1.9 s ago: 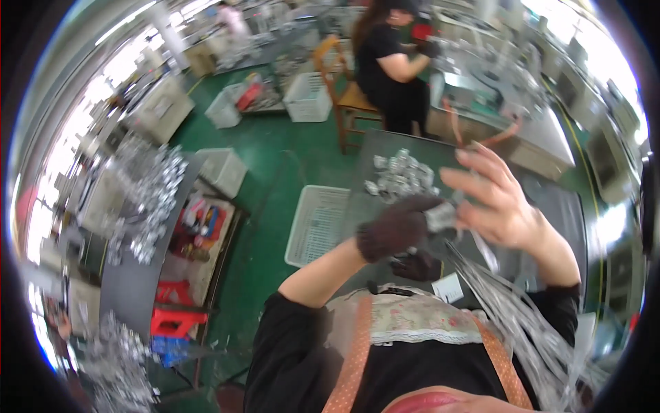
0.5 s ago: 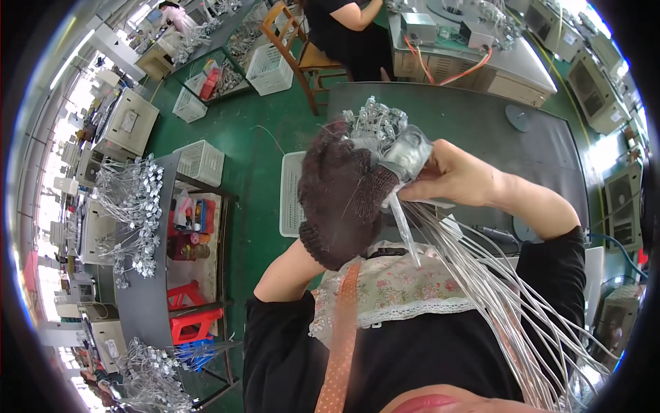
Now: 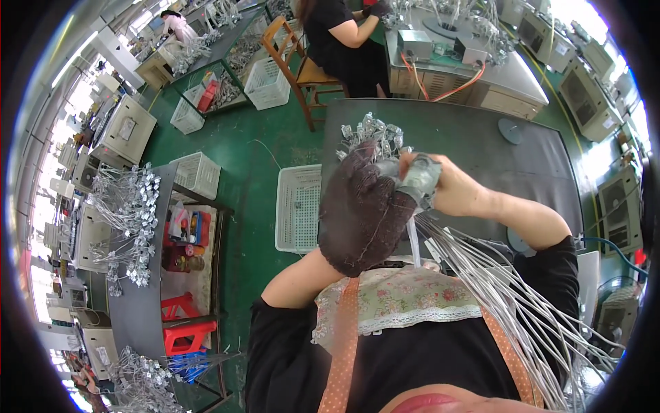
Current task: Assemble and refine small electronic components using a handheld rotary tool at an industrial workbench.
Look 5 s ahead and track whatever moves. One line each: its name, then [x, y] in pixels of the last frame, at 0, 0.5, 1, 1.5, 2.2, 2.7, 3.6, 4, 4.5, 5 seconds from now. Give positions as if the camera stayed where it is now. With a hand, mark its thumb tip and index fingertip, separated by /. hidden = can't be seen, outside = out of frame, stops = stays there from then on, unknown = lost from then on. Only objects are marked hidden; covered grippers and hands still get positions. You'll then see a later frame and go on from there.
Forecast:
bundle of metal components with long silver wires: [423, 219] [414, 218] [408, 218] [430, 220] [412, 228] [407, 237] [386, 237] [384, 234] [436, 217] [423, 228]
white plastic tie strip: [414, 235] [414, 198] [435, 205] [439, 126] [397, 181] [370, 197] [373, 228] [374, 226] [399, 208] [417, 226]
left hand: [402, 208]/[401, 181] [379, 208]/[376, 193] [406, 206]/[419, 218] [422, 217]/[418, 194] [405, 207]/[408, 184] [405, 227]/[401, 206] [362, 255]/[362, 232] [360, 244]/[357, 226] [321, 232]/[310, 225] [386, 240]/[388, 218]
right hand: [413, 194]/[395, 171] [441, 184]/[443, 175] [451, 199]/[453, 189] [423, 200]/[429, 192] [421, 200]/[418, 191] [427, 225]/[425, 224] [391, 221]/[379, 217] [392, 220]/[388, 215] [450, 202]/[450, 198] [435, 218]/[428, 217]

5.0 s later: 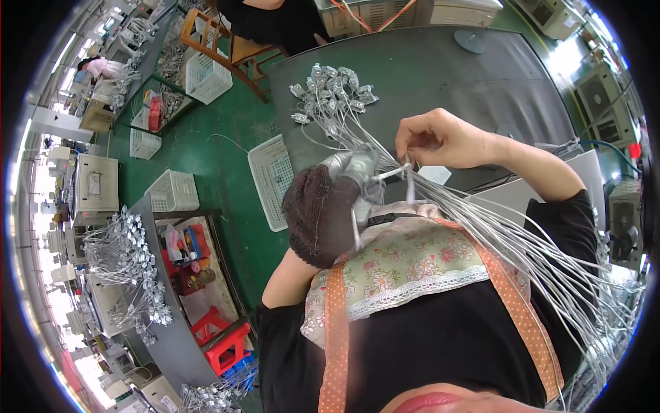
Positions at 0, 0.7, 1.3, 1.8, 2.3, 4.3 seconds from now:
bundle of metal components with long silver wires: [404, 173] [378, 177] [273, 71] [223, 73] [382, 63] [345, 106]
dark gray handheld rotary tool: [480, 162] [480, 162] [480, 162] [480, 162] [480, 162] [430, 126]
dark work glove with taped fingertips: [384, 162] [384, 162] [384, 162] [373, 185] [382, 199] [382, 199]
white plastic tie strip: [397, 173] [352, 182] [145, 54] [353, 0] [441, 15] hidden
left hand: [367, 200]/[361, 176] [363, 185]/[325, 126] [254, 29]/[255, 16] outside [406, 56]/[403, 52] [357, 169]/[355, 157]
right hand: [415, 157]/[406, 159] [400, 216]/[391, 177] outside [385, 193]/[380, 182] [402, 176]/[400, 167] [422, 137]/[440, 110]

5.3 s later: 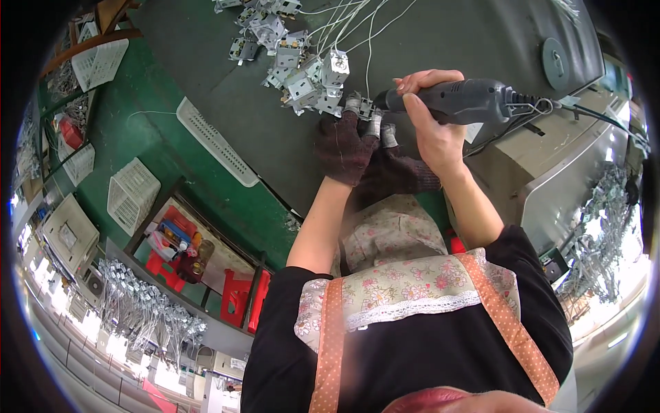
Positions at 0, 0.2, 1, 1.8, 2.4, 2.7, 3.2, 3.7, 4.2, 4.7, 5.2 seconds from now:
bundle of metal components with long silver wires: [304, 57] [304, 57] [304, 57] [311, 50] [287, 34] [300, 24] [298, 30] stops
dark gray handheld rotary tool: [454, 101] [445, 103] [443, 66] [453, 68] [458, 75] [464, 77] [501, 106] [430, 70] [420, 72] [389, 58] [480, 86]
left hand: [373, 124]/[353, 104] [374, 123]/[356, 103] [378, 147]/[368, 128] [377, 112]/[375, 89] [300, 76]/[317, 69] [300, 70]/[316, 62] [376, 127]/[363, 109] [354, 131]/[328, 103] [369, 129]/[350, 115] [374, 135]/[365, 118] [377, 126]/[361, 105]
right hand: [403, 99]/[423, 84] [397, 99]/[413, 83] [406, 69]/[414, 69] [421, 66]/[425, 59] [425, 68]/[427, 65] [427, 71]/[428, 68] [452, 89]/[466, 81] [403, 104]/[405, 72] [404, 103]/[389, 75] [363, 61]/[364, 51] [423, 89]/[439, 71]

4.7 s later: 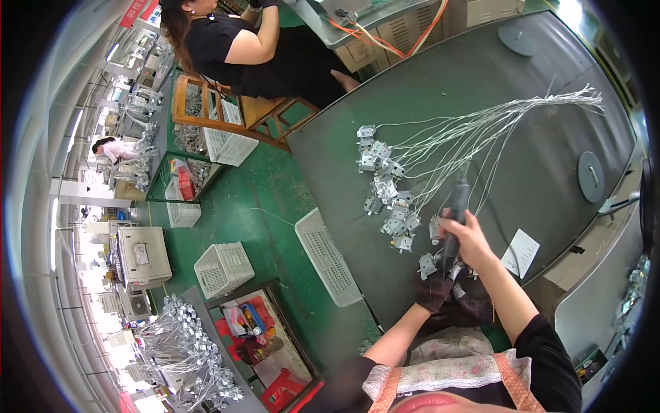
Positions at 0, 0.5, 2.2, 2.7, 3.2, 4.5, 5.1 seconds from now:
dark gray handheld rotary tool: [456, 222] [505, 234] [502, 238] [503, 232] [492, 234] [499, 239] [494, 221]
left hand: [451, 277]/[446, 263] [452, 268]/[442, 252] [456, 269]/[448, 253] [466, 297]/[473, 281] [430, 276]/[445, 275] [443, 274]/[436, 262] [455, 279]/[447, 259]
right hand: [443, 221]/[445, 213] [477, 240]/[487, 226] [478, 240]/[486, 231] [495, 228]/[491, 217] [472, 234]/[478, 232] [475, 239]/[484, 231] [473, 223]/[479, 218]

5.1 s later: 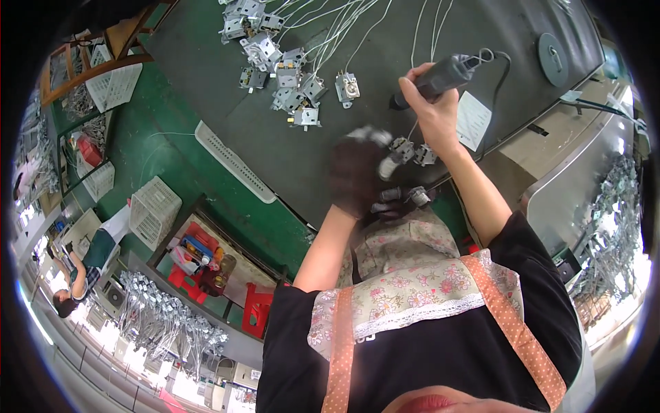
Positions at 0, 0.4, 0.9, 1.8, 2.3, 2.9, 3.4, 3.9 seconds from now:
bundle of metal components with long silver wires: [294, 57] [281, 63] [286, 59] stops
dark gray handheld rotary tool: [435, 81] [435, 82] [470, 101] [459, 92] [441, 65] [426, 73] [424, 122] [421, 121]
left hand: [389, 156]/[373, 132] [354, 90]/[322, 72] [366, 110]/[378, 109] [365, 109]/[377, 118] [397, 145]/[390, 121] [359, 141]/[350, 126] [361, 147]/[347, 129] [360, 148]/[346, 130]
right hand: [403, 83]/[412, 76] [411, 78]/[416, 78] [444, 89]/[453, 83] [425, 90]/[435, 79] [407, 63]/[415, 62] [397, 73]/[404, 71] [382, 129]/[395, 110] [381, 125]/[392, 111]

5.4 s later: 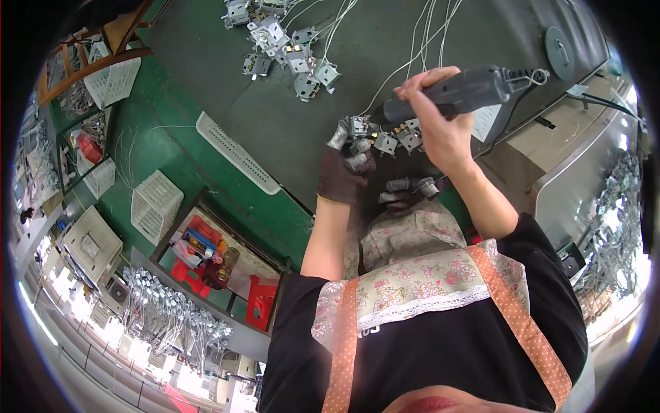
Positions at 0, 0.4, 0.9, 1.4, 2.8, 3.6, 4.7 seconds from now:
dark gray handheld rotary tool: [449, 95] [433, 93] [430, 84] [420, 54] [450, 84] [438, 70] [419, 62]
left hand: [341, 122]/[359, 128] [341, 124]/[357, 128] [341, 123]/[356, 128] [378, 154]/[371, 140] [343, 104]/[359, 103] [363, 127]/[355, 108] [349, 101]/[330, 87]
right hand: [408, 92]/[419, 82] [394, 99]/[405, 83] [392, 90]/[400, 79] [384, 61]/[390, 57] [406, 84]/[417, 72] [427, 57]/[431, 48] [385, 68]/[393, 66]

